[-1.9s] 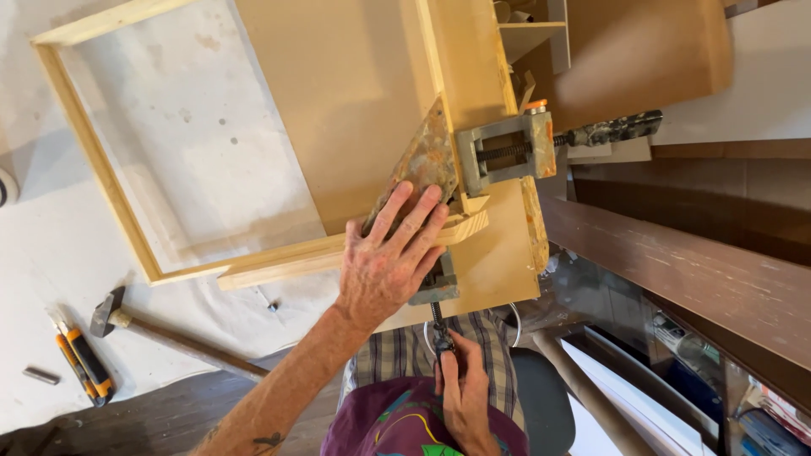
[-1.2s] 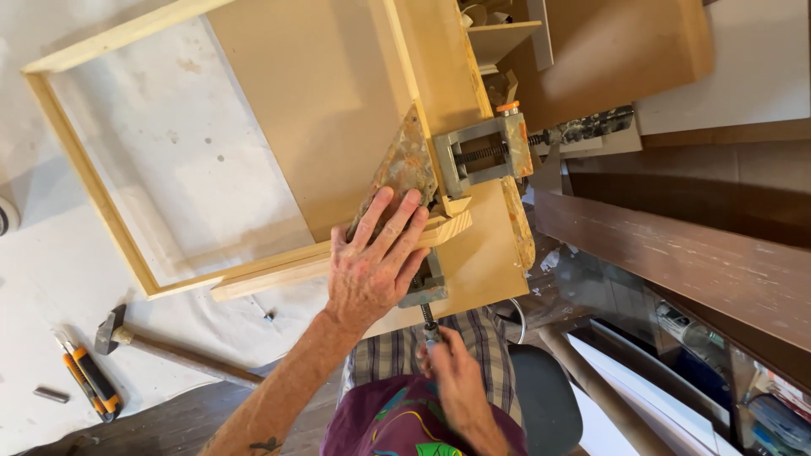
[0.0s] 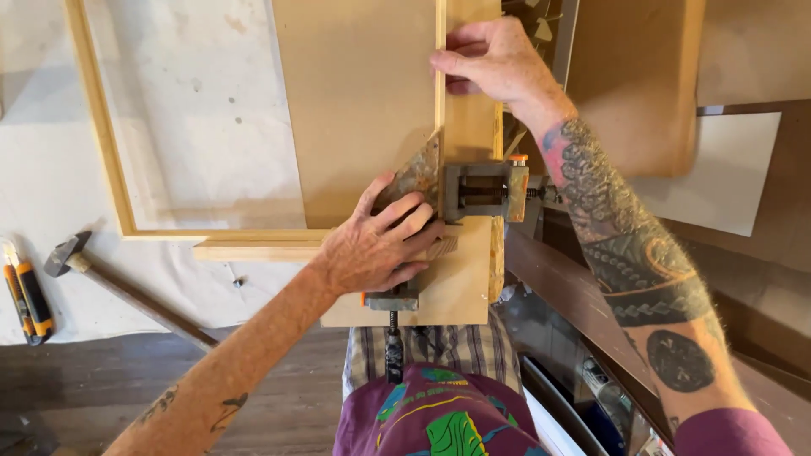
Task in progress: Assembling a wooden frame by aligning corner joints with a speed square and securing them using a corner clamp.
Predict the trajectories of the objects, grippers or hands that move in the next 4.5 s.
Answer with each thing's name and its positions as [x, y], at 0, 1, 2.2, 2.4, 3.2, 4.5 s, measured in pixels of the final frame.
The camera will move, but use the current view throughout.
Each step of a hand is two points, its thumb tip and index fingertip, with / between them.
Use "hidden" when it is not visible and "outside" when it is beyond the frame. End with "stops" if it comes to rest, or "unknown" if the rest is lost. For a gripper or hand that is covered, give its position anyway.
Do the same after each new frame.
black clamp screw handle: [558, 194] [584, 178] [562, 172] [563, 175] [561, 177] [585, 188]
rectangular wooden frame: [269, 89] [262, 110] stops
mitered wooden strip: [317, 251] [320, 254] [317, 258] [321, 261] [312, 268] [348, 269]
left hand: [426, 263]/[440, 223] [434, 263]/[440, 223] [436, 257]/[440, 221] [436, 256]/[441, 222] [432, 263]/[433, 226] [361, 250]/[356, 211]
right hand: [433, 63]/[435, 53] [589, 158]/[571, 168] [554, 183]/[561, 169] [543, 189]/[566, 186] [537, 202]/[562, 171] [400, 284]/[444, 257]

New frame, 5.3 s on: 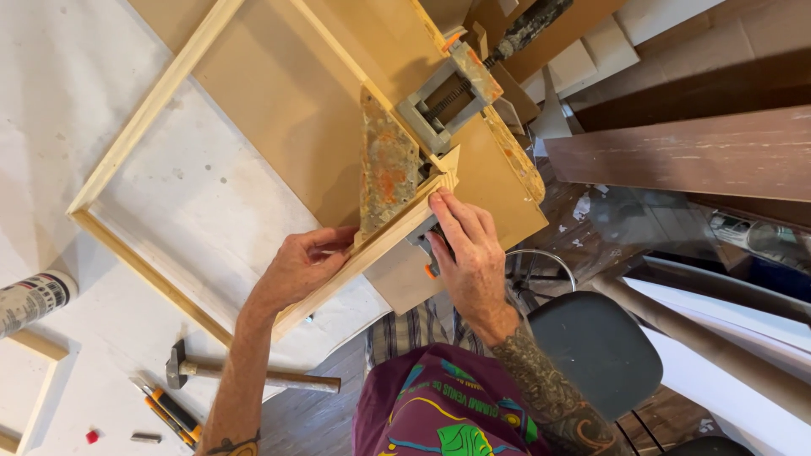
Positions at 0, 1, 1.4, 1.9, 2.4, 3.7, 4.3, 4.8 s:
mitered wooden strip: [370, 255] [377, 248] [377, 246] [388, 231] [377, 233] [358, 258] [348, 267] [343, 265]
left hand: [352, 253]/[362, 232] [362, 236]/[370, 206] [413, 215]/[446, 176] [419, 219]/[447, 177] [421, 216]/[445, 174] [417, 217]/[437, 178] [415, 217]/[427, 182] [418, 208]/[432, 176]
right hand: [432, 232]/[434, 197] [435, 231]/[435, 197] [431, 229]/[439, 194] [454, 201]/[458, 177] [453, 188]/[446, 171] [449, 166]/[467, 142] [444, 169]/[452, 144] [445, 166]/[450, 144]

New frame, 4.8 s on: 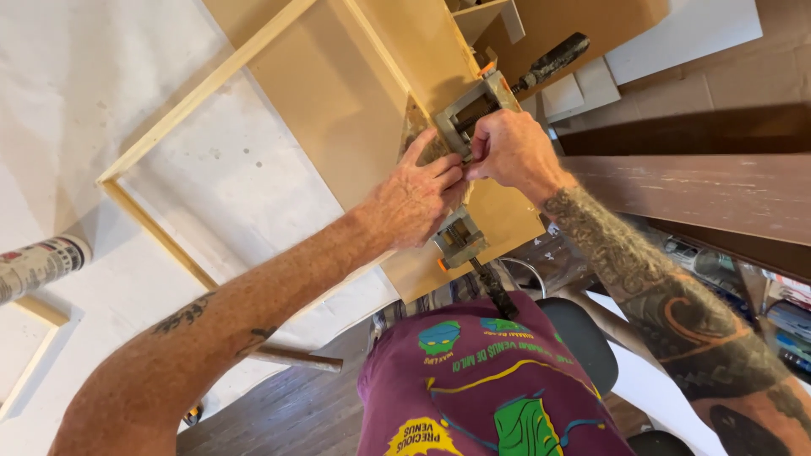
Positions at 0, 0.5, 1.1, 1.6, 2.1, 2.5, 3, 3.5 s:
mitered wooden strip: [371, 255] [382, 254] [417, 238] [399, 245] [394, 249] [386, 246] stops
right hand: [469, 175]/[476, 157] [520, 250]/[525, 253] [499, 305]/[487, 289] [458, 281]/[482, 299] [469, 295]/[488, 294] [471, 215]/[486, 154] [484, 203]/[503, 162] [513, 206]/[531, 163]

